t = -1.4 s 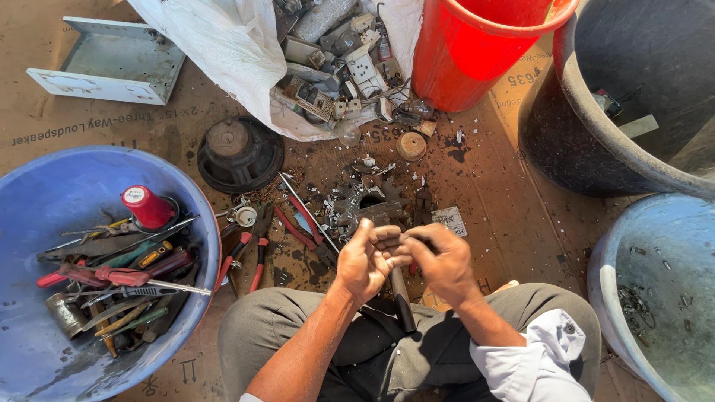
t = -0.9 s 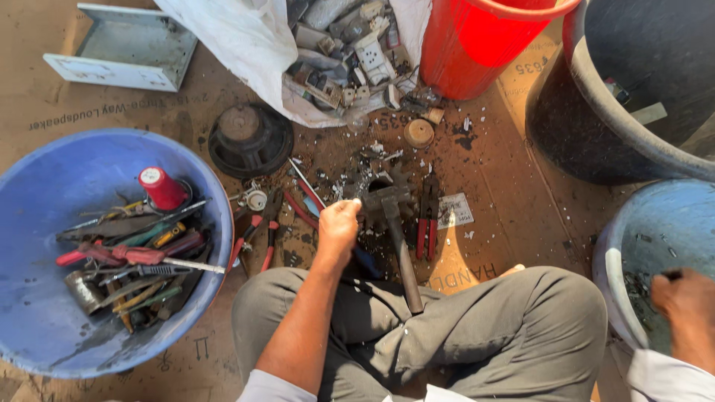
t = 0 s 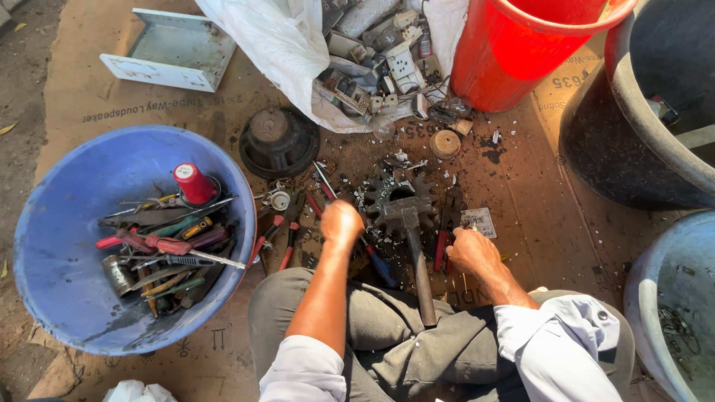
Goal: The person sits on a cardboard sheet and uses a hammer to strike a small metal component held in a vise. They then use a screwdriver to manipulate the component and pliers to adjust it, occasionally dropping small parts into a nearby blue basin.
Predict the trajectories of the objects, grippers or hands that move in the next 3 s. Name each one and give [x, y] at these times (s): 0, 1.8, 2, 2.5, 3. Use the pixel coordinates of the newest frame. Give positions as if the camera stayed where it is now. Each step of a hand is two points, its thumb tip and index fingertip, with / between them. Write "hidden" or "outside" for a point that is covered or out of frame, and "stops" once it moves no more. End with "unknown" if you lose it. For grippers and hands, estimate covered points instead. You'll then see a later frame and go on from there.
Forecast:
grey-white plastic casing pieces: hidden [561, 285] [406, 239] stops
left hand: [350, 217]/[348, 220] [337, 200]/[337, 201] [386, 217]/[387, 217] [321, 183]/[319, 185] [282, 160]/[283, 159]
right hand: [451, 244]/[457, 233] [563, 303]/[556, 282] [425, 252]/[421, 240] [405, 246]/[410, 229] [406, 249]/[410, 225]

